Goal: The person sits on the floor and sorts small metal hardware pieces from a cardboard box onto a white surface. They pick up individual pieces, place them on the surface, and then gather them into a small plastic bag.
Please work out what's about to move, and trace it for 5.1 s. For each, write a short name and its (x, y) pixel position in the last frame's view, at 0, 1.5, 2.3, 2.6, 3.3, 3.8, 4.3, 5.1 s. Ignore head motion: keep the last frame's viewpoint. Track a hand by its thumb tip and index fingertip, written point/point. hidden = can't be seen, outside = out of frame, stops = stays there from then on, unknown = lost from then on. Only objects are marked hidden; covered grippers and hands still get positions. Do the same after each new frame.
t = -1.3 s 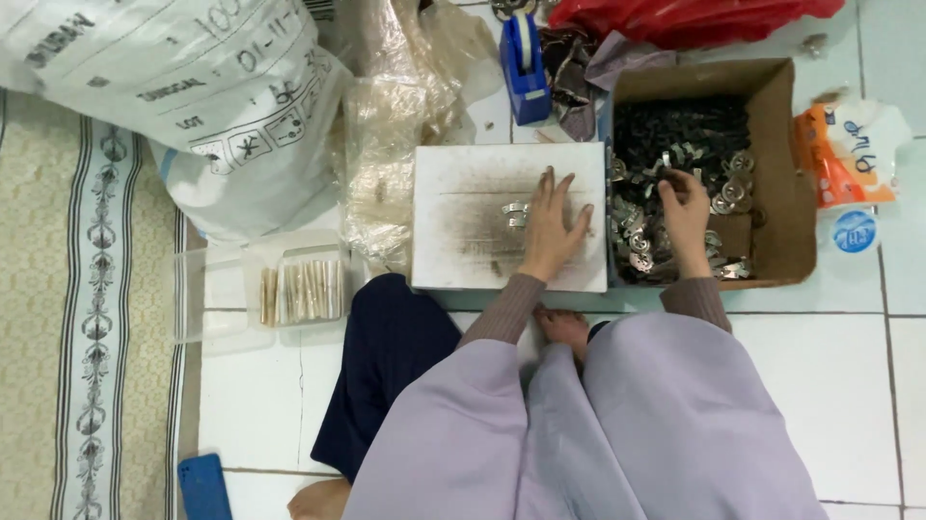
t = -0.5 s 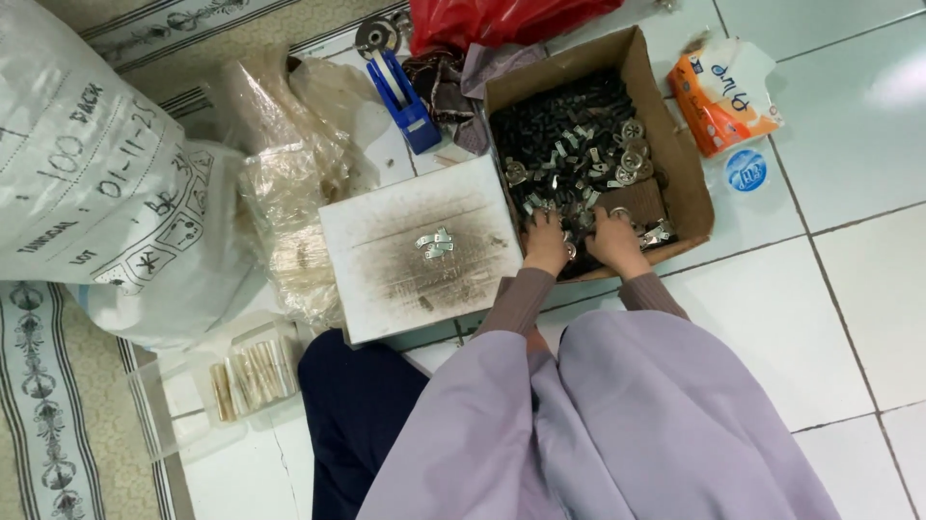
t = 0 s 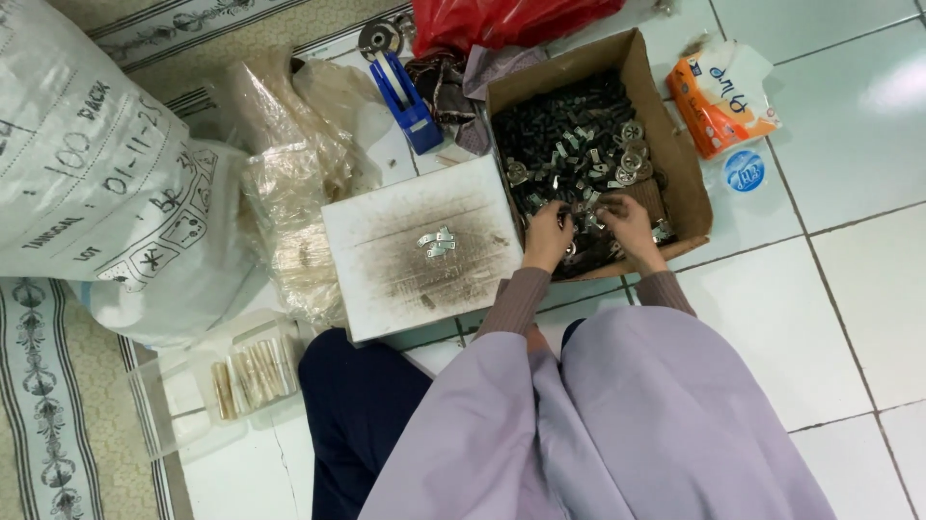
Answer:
small silver metal clips: (566, 215) (585, 193) (455, 240) (454, 244) (446, 231) stops
left hand: (569, 215)/(567, 206) (580, 199)/(580, 194) (453, 253)/(435, 240) (450, 257)/(444, 246) (586, 204)/(578, 172) (557, 219)/(559, 203) (566, 194)/(562, 175) (558, 177)/(556, 175)
right hand: (595, 209)/(603, 194) (590, 199)/(589, 187) (464, 245)/(465, 236) (459, 243)/(461, 236) (587, 204)/(600, 179) (582, 220)/(595, 195) (591, 221)/(601, 207) (607, 179)/(605, 175)

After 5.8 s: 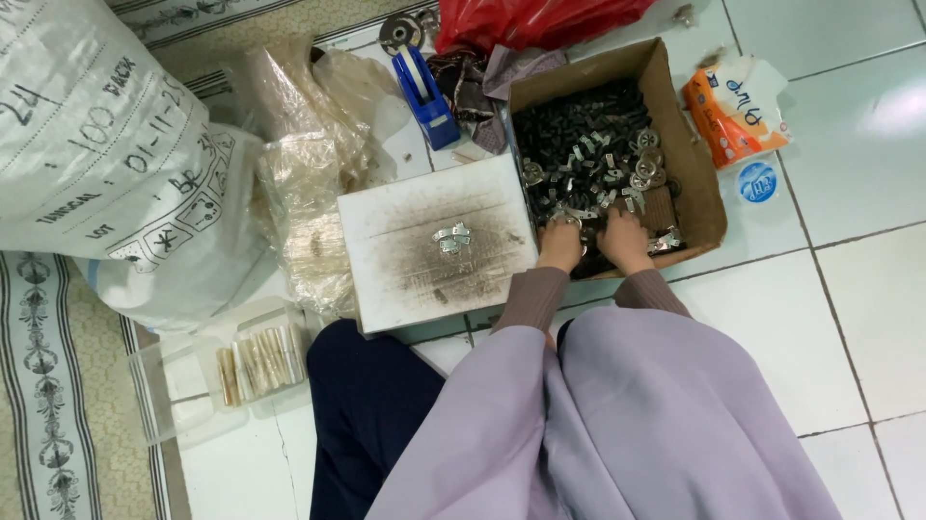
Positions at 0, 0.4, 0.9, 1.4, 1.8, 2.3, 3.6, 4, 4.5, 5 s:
small silver metal clips: hidden hidden (574, 215) (594, 200) (582, 205) (479, 216) (455, 238) (455, 238) (455, 238) hidden
left hand: (579, 247)/(574, 232) (570, 246)/(571, 238) (589, 207)/(587, 201) (587, 197)/(585, 191) (574, 205)/(574, 196) (465, 219)/(464, 211) (581, 212)/(583, 186) (557, 223)/(555, 195) (566, 205)/(568, 196) (576, 183)/(571, 175)
right hand: (600, 234)/(610, 216) (596, 229)/(604, 214) (622, 202)/(623, 197) (633, 196)/(635, 187) (583, 208)/(587, 191) (475, 231)/(477, 209) (579, 217)/(575, 201) (583, 231)/(574, 212) (591, 204)/(592, 195) (597, 201)/(604, 187)

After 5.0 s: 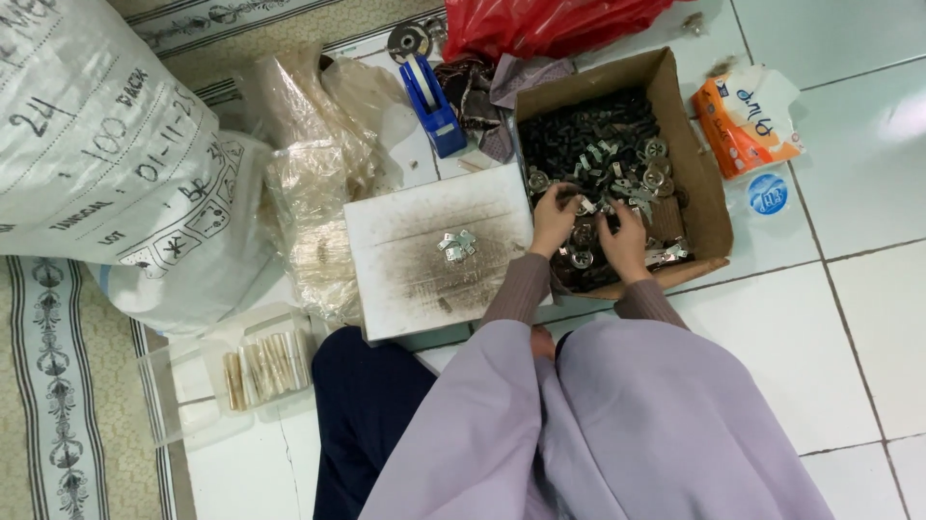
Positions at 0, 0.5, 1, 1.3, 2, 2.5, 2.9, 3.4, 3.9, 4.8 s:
small silver metal clips: hidden hidden hidden hidden (604, 205) (598, 204) (597, 206) (505, 222) (460, 247) (465, 248)
left hand: (579, 196)/(574, 187) (572, 238)/(571, 231) (581, 226)/(567, 215) (570, 240)/(569, 241) (597, 203)/(591, 202) (587, 195)/(584, 195) (594, 203)/(595, 201) (490, 232)/(487, 221) (438, 257)/(435, 247) (454, 261)/(442, 257)
right hand: (600, 214)/(608, 199) (579, 249)/(588, 228) (589, 249)/(602, 225) (596, 247)/(603, 227) (608, 210)/(613, 201) (610, 210)/(613, 202) (604, 205)/(607, 200) (511, 216)/(506, 221) (448, 241)/(448, 246) (461, 247)/(467, 236)

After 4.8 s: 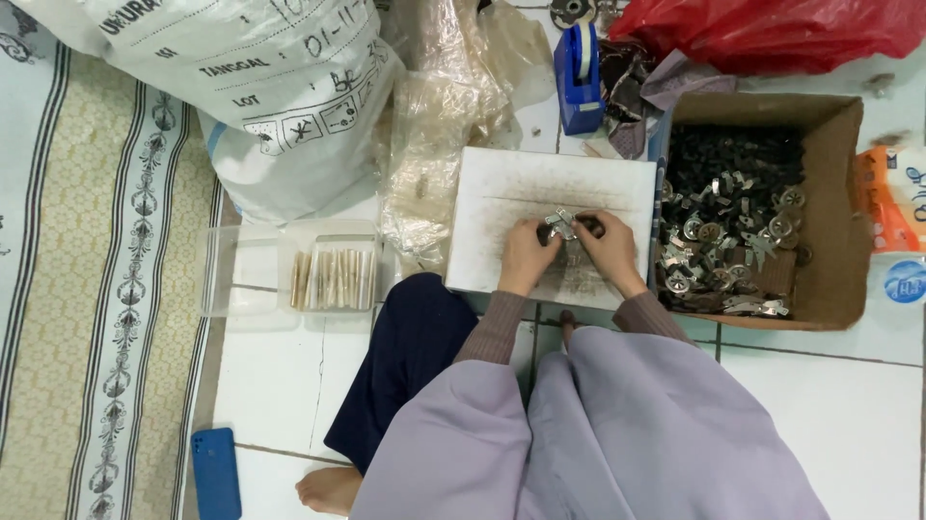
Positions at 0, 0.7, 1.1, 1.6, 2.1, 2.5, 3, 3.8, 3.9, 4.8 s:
small silver metal clips: hidden hidden hidden (700, 236) (717, 238) (686, 229) (573, 225) (566, 223) hidden hidden
left hand: (559, 236)/(546, 228) (707, 248)/(709, 235) (667, 257)/(667, 257) (706, 238)/(703, 230) (724, 245)/(727, 233) (697, 239)/(685, 218) (572, 246)/(568, 220) (718, 252)/(726, 224) (675, 264)/(686, 234) (693, 242)/(688, 233)
right hand: (570, 225)/(577, 216) (691, 263)/(689, 250) (689, 260)/(681, 247) (708, 239)/(719, 231) (723, 241)/(727, 237) (698, 232)/(698, 228) (583, 227)/(592, 215) (693, 267)/(695, 253) (682, 270)/(683, 248) (693, 245)/(697, 241)

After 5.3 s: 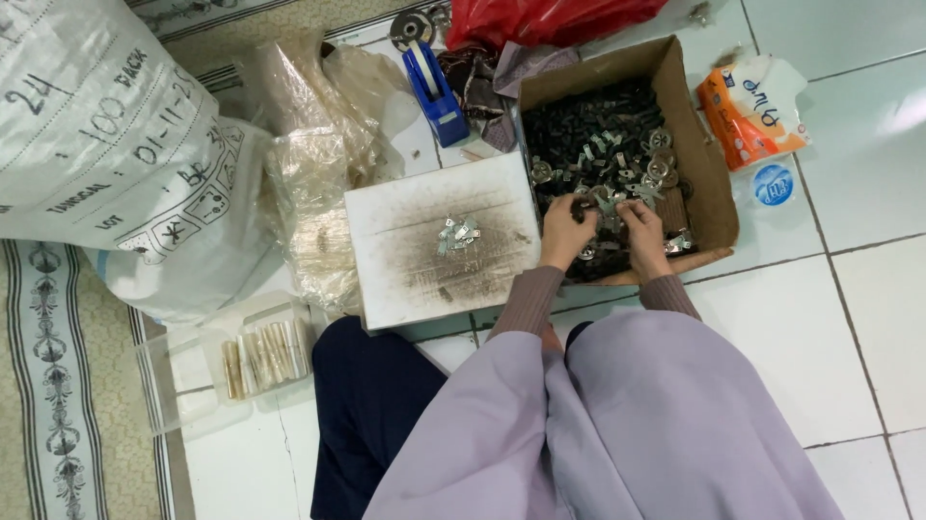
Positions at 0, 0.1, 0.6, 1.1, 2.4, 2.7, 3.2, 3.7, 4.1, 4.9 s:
small silver metal clips: (602, 209) (605, 206) (610, 203) (604, 204) (599, 196) (590, 194) (576, 202) (467, 227) stops
left hand: (590, 209)/(584, 199) (602, 206)/(590, 196) (606, 207)/(600, 193) (602, 201)/(597, 197) (593, 197)/(585, 195) (584, 198)/(585, 185) (570, 208)/(564, 194) (444, 236)/(444, 233) (440, 248)/(436, 244) (589, 223)/(598, 188)
right hand: (618, 203)/(615, 202) (614, 203)/(613, 202) (616, 203)/(616, 197) (602, 210)/(609, 203) (605, 203)/(609, 181) (593, 206)/(611, 175) (579, 201)/(578, 191) (452, 231)/(458, 225) (458, 237)/(462, 227) (585, 223)/(587, 209)

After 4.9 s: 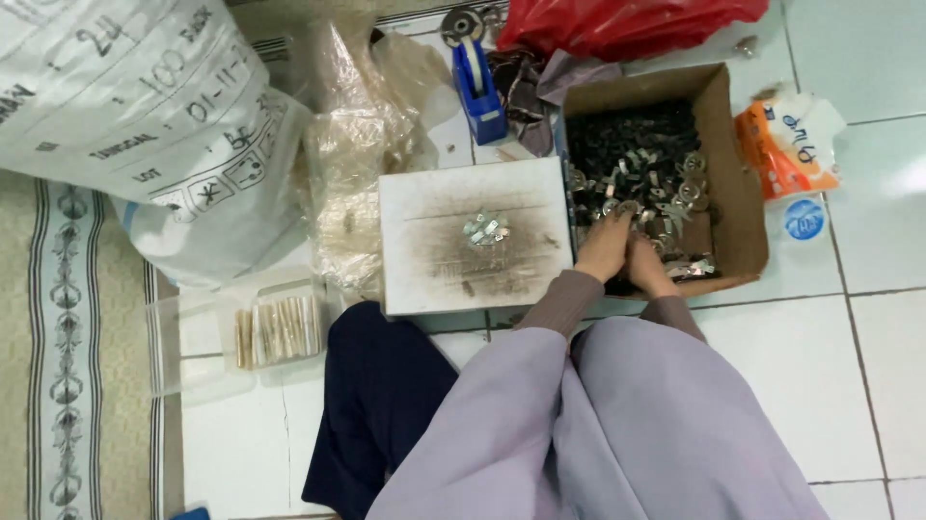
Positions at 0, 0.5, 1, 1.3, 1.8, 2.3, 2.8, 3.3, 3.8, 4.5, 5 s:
small silver metal clips: hidden hidden hidden (620, 218) (625, 215) (627, 215) (615, 209) (493, 226) (478, 226) stops
left hand: (618, 242)/(631, 209) (589, 253)/(597, 239) (595, 246)/(597, 242) (608, 223)/(604, 211) (620, 216)/(618, 209) (615, 217)/(618, 202) (613, 204)/(610, 200) (482, 223)/(477, 224) (477, 237)/(466, 245) (367, 247)/(346, 229) (357, 238)/(354, 234)
right hand: (613, 242)/(616, 228) (617, 252)/(610, 235) (611, 252)/(607, 235) (621, 220)/(625, 213) (634, 214)/(638, 207) (630, 217)/(634, 209) (615, 216)/(627, 186) (510, 223)/(508, 215) (494, 233)/(494, 218) (391, 240)/(386, 231) (358, 222)/(370, 205)

